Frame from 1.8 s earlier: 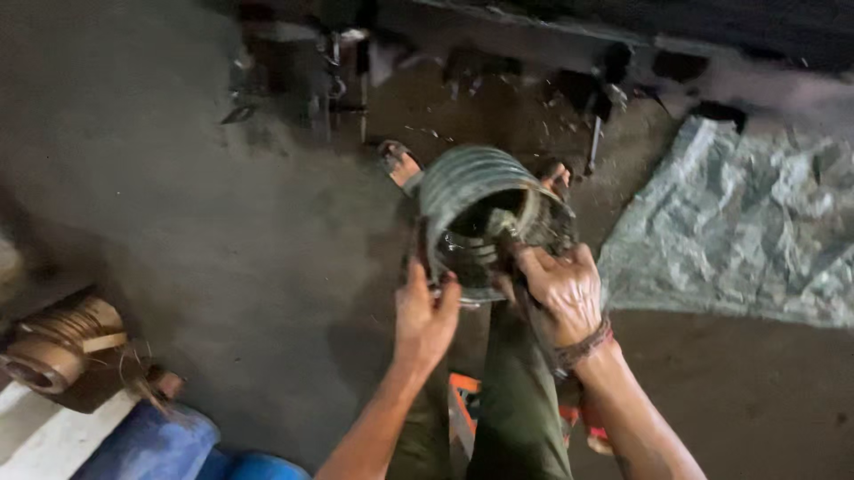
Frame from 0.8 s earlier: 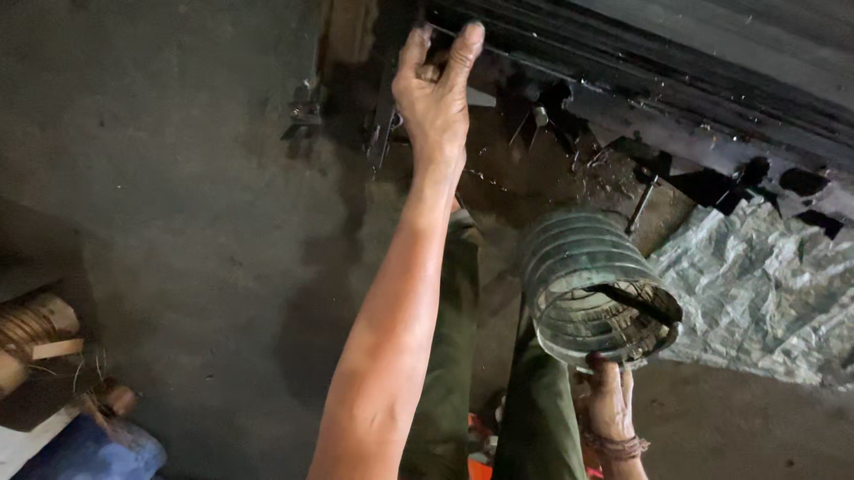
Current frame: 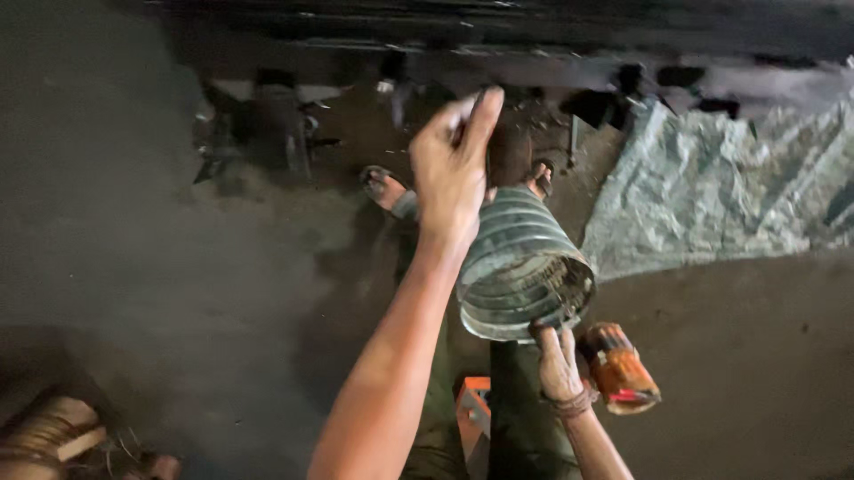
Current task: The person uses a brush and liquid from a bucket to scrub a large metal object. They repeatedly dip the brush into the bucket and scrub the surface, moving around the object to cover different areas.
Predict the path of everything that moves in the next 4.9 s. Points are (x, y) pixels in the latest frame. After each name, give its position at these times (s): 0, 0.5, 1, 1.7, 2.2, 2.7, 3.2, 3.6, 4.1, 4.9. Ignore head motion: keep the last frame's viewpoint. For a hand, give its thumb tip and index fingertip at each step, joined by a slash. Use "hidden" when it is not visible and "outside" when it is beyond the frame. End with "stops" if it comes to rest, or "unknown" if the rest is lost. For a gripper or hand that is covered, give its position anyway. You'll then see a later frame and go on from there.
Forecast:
ribbed metal bucket: (523, 267) (525, 270) (546, 269) (544, 268) (550, 262) (555, 264) (582, 263) (594, 267) (604, 252) (534, 236)
small brown square plates: (496, 140) (409, 98) (410, 104) (385, 94) (387, 151) (667, 235) (765, 105) stops
long narrow brown strip: hidden hidden hidden hidden (516, 123) (721, 211) (765, 76) stops
left hand: (493, 95)/(494, 100) (509, 97)/(503, 96) (566, 57)/(547, 88) (538, 49)/(526, 90) (529, 104)/(543, 126) outside (700, 38)/(684, 58) (678, 132)/(692, 133) (466, 98)/(482, 110) (228, 40)/(230, 17)
right hand: (545, 344)/(536, 326) (562, 341)/(559, 322) (571, 341)/(570, 325) (571, 340)/(570, 326) (574, 337)/(573, 319) (575, 333)/(574, 317) (598, 336)/(600, 313) (609, 334)/(608, 313) (621, 315)/(623, 291) (567, 289)/(574, 270)

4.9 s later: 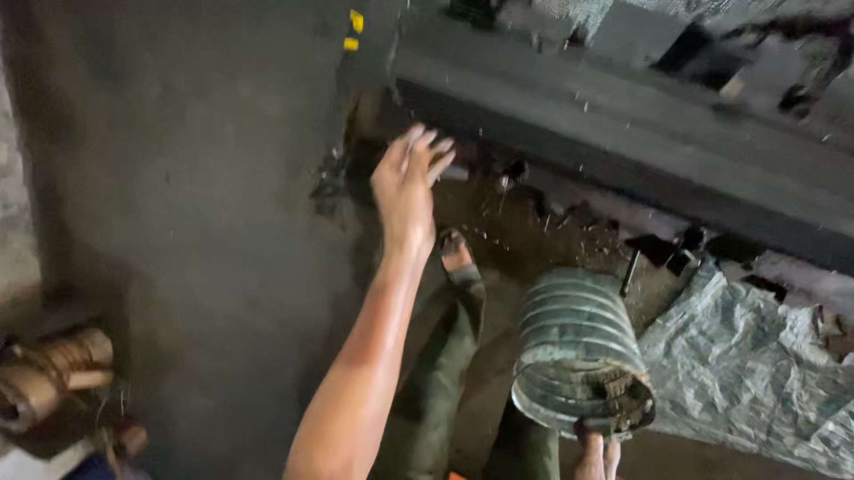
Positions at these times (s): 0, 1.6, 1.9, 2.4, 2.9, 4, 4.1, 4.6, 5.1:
ribbed metal bucket: (580, 355) (586, 419) (591, 365) (598, 365) (608, 358) (609, 365) (613, 364) (614, 365) (621, 355)
small dark flat pieces: hidden (795, 392) hidden hidden hidden hidden outside stops
long flat dark strip: hidden hidden hidden (642, 169) (639, 166) outside outside stops
left hand: (417, 139)/(421, 123) outside outside (812, 156)/(786, 154) (774, 166)/(760, 150) outside (845, 205)/(819, 186) outside (689, 115)/(678, 103)
right hand: (599, 418)/(610, 403) (610, 433)/(629, 415) (617, 432)/(634, 414) (631, 437)/(646, 412) (639, 429)/(658, 406) (637, 433)/(659, 410) (642, 436)/(664, 413) (645, 433)/(672, 409) (649, 417)/(668, 399)

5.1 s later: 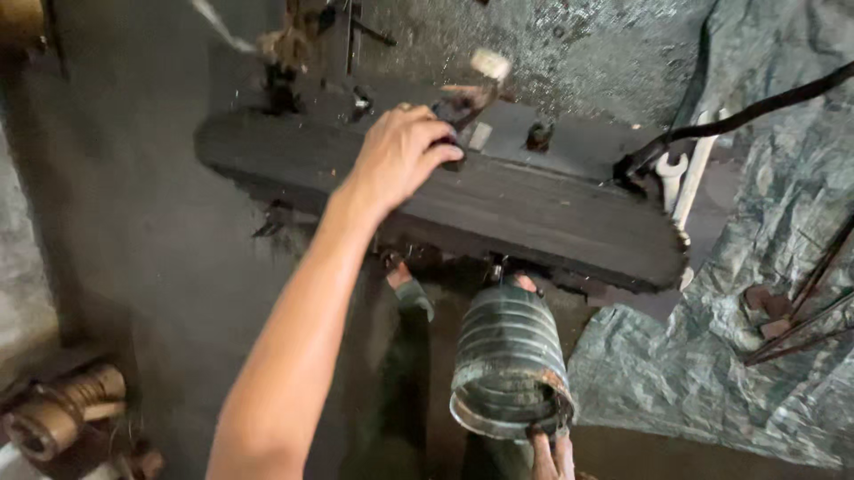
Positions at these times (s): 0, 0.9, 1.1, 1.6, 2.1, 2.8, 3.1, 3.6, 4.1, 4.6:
ribbed metal bucket: (510, 363) (494, 361) (497, 363) (490, 367) (469, 368) (457, 374) (471, 371) (464, 351) (431, 331) (390, 320)
black-handled paintbrush: hidden hidden hidden hidden hidden hidden hidden hidden (450, 359) (451, 337)
left hand: (470, 153)/(463, 143) (443, 123)/(444, 127) (499, 179)/(508, 190) (313, 118)/(310, 103) (313, 98)/(309, 92) (311, 136)/(301, 148) outside/(687, 423) (422, 386)/(413, 355) (398, 374)/(381, 342) (357, 364)/(357, 342)
right hand: (534, 421)/(550, 402) (519, 410)/(535, 385) (514, 405)/(527, 380) (514, 410)/(522, 387) (502, 420)/(504, 399) (482, 437)/(484, 422) (502, 439)/(513, 415) (506, 412)/(528, 386) (435, 349)/(446, 334) (428, 319)/(439, 324)

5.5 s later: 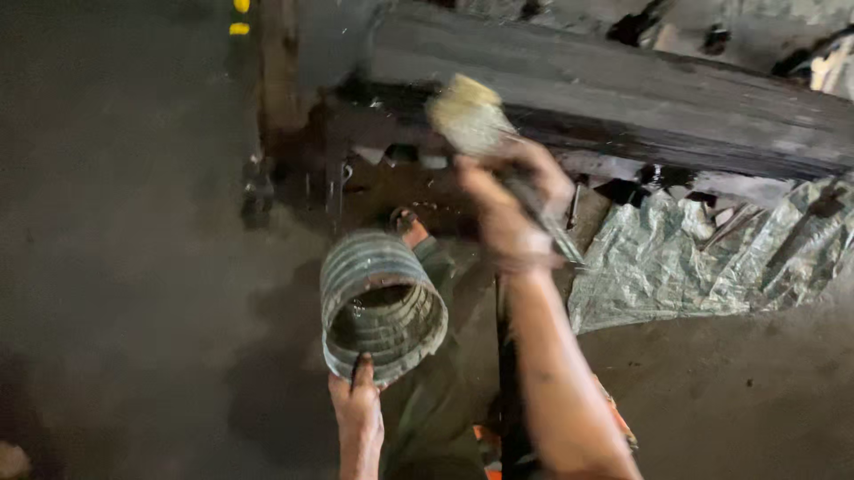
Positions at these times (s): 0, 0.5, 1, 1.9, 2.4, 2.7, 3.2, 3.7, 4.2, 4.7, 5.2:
ribbed metal bucket: (380, 307) (394, 312) (407, 309) (402, 316) (389, 311) (386, 277) (389, 222) (369, 212) (393, 238) (424, 237) (421, 235)
black-handled paintbrush: (500, 160) (687, 200) (735, 224) (545, 218) (408, 182) (407, 288) (391, 250) outside (343, 20) (647, 91) (444, 269)
left hand: (367, 359)/(355, 347) (380, 357)/(360, 331) (388, 361)/(366, 329) (390, 363)/(381, 346) (383, 355)/(380, 350) (383, 324)/(356, 305) (390, 288)/(350, 259) (375, 283)/(333, 254) (397, 305)/(365, 292) (414, 299)/(389, 275) (411, 295)/(382, 270)
right hand: (469, 171)/(489, 162) (655, 198)/(672, 203) (695, 221)/(716, 220) (540, 201)/(551, 201) (393, 177)/(417, 183) (397, 309)/(399, 289) (373, 255)/(374, 223) outside (334, 52)/(395, 30) (573, 96)/(582, 90) (423, 265)/(421, 245)

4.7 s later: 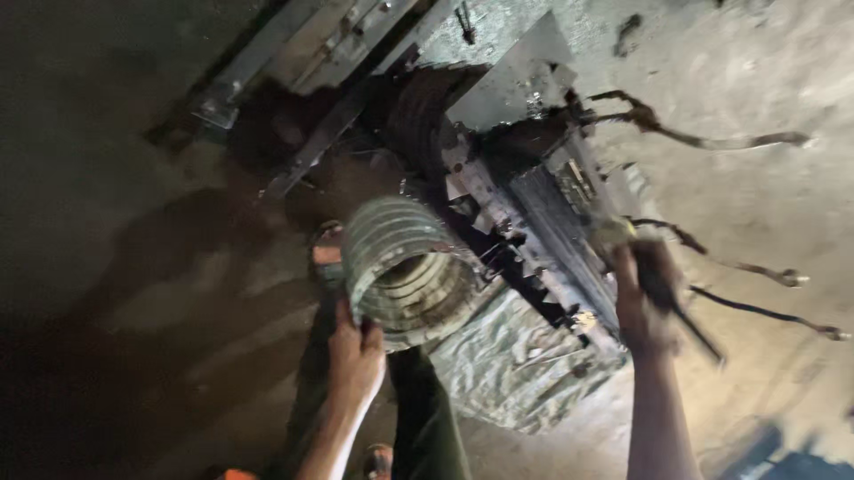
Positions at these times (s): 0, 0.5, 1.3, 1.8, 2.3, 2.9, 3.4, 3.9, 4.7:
ribbed metal bucket: (411, 272) (406, 268) (350, 276) (350, 291) (381, 308) (386, 326) (411, 311) (385, 301) (329, 295)
black-handled paintbrush: (649, 277) (439, 309) (516, 158) (569, 252) (620, 333) (615, 383) (406, 326) (565, 329) (523, 297)
left hand: (373, 320)/(357, 287) (374, 315)/(356, 279) (315, 313)/(310, 303) (314, 329)/(299, 310) (351, 341)/(352, 322) (356, 364)/(344, 340) (380, 353)/(373, 334) (354, 341)/(349, 314) (297, 347)/(296, 310)
right hand: (610, 254)/(609, 252) (424, 298)/(431, 281) (502, 185)/(530, 174) (549, 271)/(580, 254) (632, 342)/(622, 332) (619, 359)/(624, 363) (406, 352)/(404, 336) (555, 306)/(561, 309) (502, 277)/(525, 275)

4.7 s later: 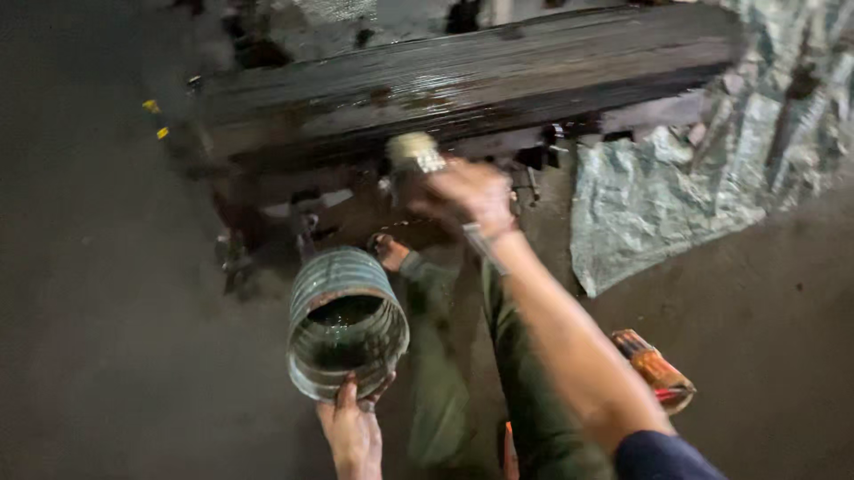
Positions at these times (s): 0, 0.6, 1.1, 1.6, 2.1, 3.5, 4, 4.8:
ribbed metal bucket: (347, 324) (376, 309) (406, 299) (419, 305) (449, 302) (481, 273) (441, 295) (440, 284)
black-handled paintbrush: (443, 193) (555, 184) (634, 183) (709, 125) (697, 51) (627, 175) outside outside
left hand: (352, 379)/(335, 354) (377, 364)/(353, 336) (406, 349)/(379, 326) (424, 360)/(391, 334) (454, 355)/(429, 327) (482, 327)/(457, 318) (453, 335)/(433, 319) (448, 334)/(434, 319)
right hand: (404, 202)/(416, 179) (589, 151)/(608, 132) (605, 183)/(617, 158) (678, 113)/(671, 90) (659, 56)/(650, 35) (610, 195)/(605, 162) outside/(662, 13) outside

